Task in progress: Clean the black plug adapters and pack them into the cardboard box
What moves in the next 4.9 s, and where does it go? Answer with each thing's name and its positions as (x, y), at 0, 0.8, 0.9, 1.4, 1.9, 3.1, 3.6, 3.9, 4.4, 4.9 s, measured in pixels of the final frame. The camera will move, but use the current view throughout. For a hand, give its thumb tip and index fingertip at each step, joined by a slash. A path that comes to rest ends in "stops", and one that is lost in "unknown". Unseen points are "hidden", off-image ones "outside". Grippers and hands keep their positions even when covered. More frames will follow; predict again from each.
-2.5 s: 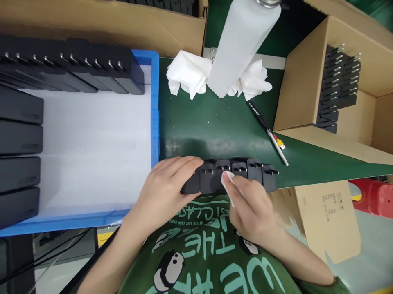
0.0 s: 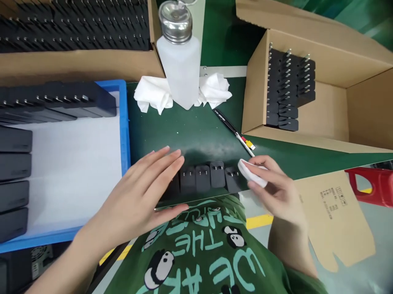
white cleaning wipe: (252, 173) (237, 180) (234, 180) (218, 182) (256, 187) (208, 188) (180, 190) (192, 180) (160, 199) (214, 180)
group of three black adapters: (187, 180) (172, 184) (171, 185) (172, 185) hidden (175, 184) stops
left hand: (179, 205)/(184, 167) (166, 202)/(165, 163) (168, 201)/(171, 168) (174, 200)/(175, 167) (191, 200)/(194, 162) (162, 200)/(165, 172) (162, 200)/(166, 175) (163, 201)/(166, 176) (157, 194)/(166, 174) (163, 199)/(163, 169)
right hand: (240, 184)/(234, 167) (236, 194)/(226, 175) (230, 195)/(216, 176) (219, 194)/(205, 179) (255, 195)/(247, 180) (205, 207)/(186, 190) (185, 207)/(164, 192) (195, 202)/(172, 185) (158, 220)/(150, 218) (213, 199)/(193, 187)

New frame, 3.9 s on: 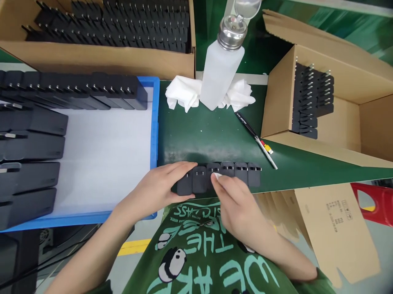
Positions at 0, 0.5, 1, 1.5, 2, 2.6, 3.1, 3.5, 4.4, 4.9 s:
white cleaning wipe: (217, 176) (184, 192) (240, 179) (267, 214) (249, 210) (263, 187) (279, 203) (252, 141) (257, 141) (257, 141)
group of three black adapters: (200, 179) (198, 176) (198, 179) (203, 176) (194, 195) (193, 192) (198, 178) (192, 182) outside (333, 131)
left hand: (186, 195)/(189, 171) (180, 188)/(189, 169) (185, 193)/(186, 164) (211, 190)/(201, 166) (140, 166)/(186, 162) (144, 155)/(187, 168) (153, 145)/(192, 160) (135, 154)/(180, 158) (219, 165)/(200, 132) (217, 167)/(198, 135)
right hand: (219, 198)/(202, 179) (185, 211)/(174, 210) (238, 196)/(220, 183) (270, 219)/(261, 218) (260, 215)/(231, 219) (258, 227)/(213, 200) (245, 257)/(210, 250) (255, 153)/(235, 149) (348, 141)/outside (310, 138)/(309, 120)

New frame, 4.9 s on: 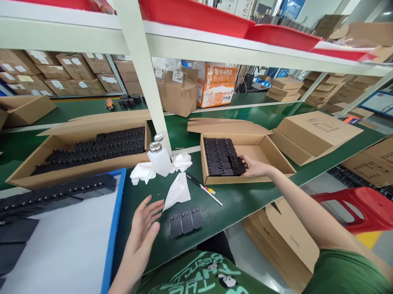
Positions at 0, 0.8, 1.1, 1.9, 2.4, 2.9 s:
white cleaning wipe: (177, 191) (177, 191) (177, 191) (167, 200) (182, 190) (182, 189)
group of three black adapters: (185, 221) (177, 209) (153, 231) (149, 225) (157, 223) (180, 194)
left hand: (151, 215)/(146, 197) (172, 215)/(168, 201) (120, 215)/(154, 213) (121, 209)/(147, 212) (127, 209)/(149, 208) (163, 202)/(164, 190)
right hand: (229, 174)/(226, 163) (230, 170)/(236, 160) (187, 192)/(188, 179) (155, 221)/(143, 223) (178, 215)/(172, 201) (182, 208)/(167, 187)

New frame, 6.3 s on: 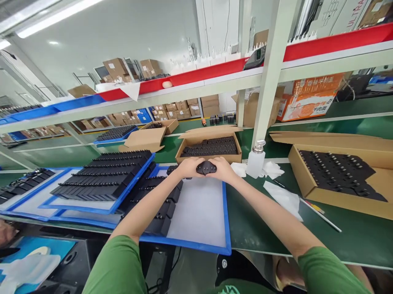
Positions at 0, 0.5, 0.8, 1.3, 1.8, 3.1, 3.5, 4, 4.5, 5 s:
group of three black adapters: (211, 167) (268, 207) (290, 224) (334, 220) (346, 230) (302, 221) (307, 226) (300, 228) (296, 227) (300, 230)
group of three black adapters: (201, 168) (249, 206) (268, 224) (262, 225) (260, 225) (256, 219) (257, 225) (264, 221) (261, 219) (261, 219)
left hand: (195, 173)/(196, 166) (242, 214)/(236, 199) (266, 240)/(261, 215) (260, 236)/(254, 214) (258, 230)/(251, 212) (223, 217)/(247, 198) (236, 225)/(262, 220) (271, 239)/(243, 198) (264, 223)/(239, 197) (261, 233)/(254, 203)
right hand: (199, 172)/(199, 165) (248, 220)/(244, 198) (273, 241)/(265, 210) (344, 207)/(290, 199) (348, 205)/(307, 203) (332, 242)/(285, 202) (311, 244)/(275, 214) (282, 243)/(301, 207) (280, 237)/(283, 212) (306, 245)/(295, 207)

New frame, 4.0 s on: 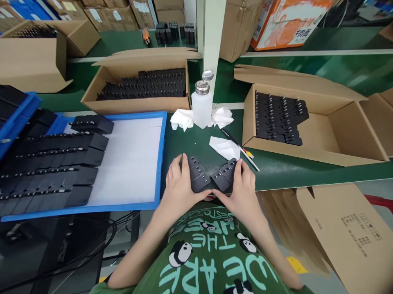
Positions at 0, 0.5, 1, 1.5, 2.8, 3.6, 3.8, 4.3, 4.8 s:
white cleaning wipe: (225, 148) (225, 148) (225, 148) (225, 148) (204, 198) (252, 169) (233, 159) stops
group of three black adapters: (226, 176) (224, 175) (226, 176) (217, 177) (222, 176) stops
group of three black adapters: (196, 175) (195, 173) (194, 173) (187, 178) (183, 176) (194, 177) (181, 177) hidden hidden
single black plug adapter: hidden hidden hidden hidden hidden hidden hidden (184, 168) (193, 173)
left hand: (199, 188)/(179, 155) (196, 176)/(176, 154) (191, 186)/(190, 159) (185, 187)/(182, 166) (181, 190)/(180, 161) (193, 191)/(194, 164) (196, 186)/(203, 171) (190, 177)/(176, 153) (194, 183)/(180, 159)
right hand: (208, 189)/(232, 159) (208, 185)/(216, 164) (225, 188)/(228, 159) (218, 189)/(217, 162) (216, 204)/(205, 195) (247, 183)/(242, 167) (247, 170)/(241, 160) (237, 155)/(237, 149) (209, 142)/(214, 136)

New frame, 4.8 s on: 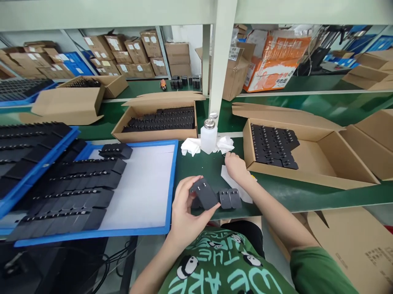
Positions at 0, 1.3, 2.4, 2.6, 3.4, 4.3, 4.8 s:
thin black pen-like tool: hidden (279, 235) (276, 237) (275, 236) (271, 229) (270, 222) (265, 224)
left hand: (206, 203)/(195, 181) (198, 201)/(186, 179) (195, 202)/(185, 183) stops
right hand: (213, 166)/(218, 161) (252, 229)/(262, 220) (249, 230)/(258, 222) (247, 228)/(256, 218) (244, 225)/(255, 215) (244, 220)/(255, 212) (245, 221)/(250, 211)

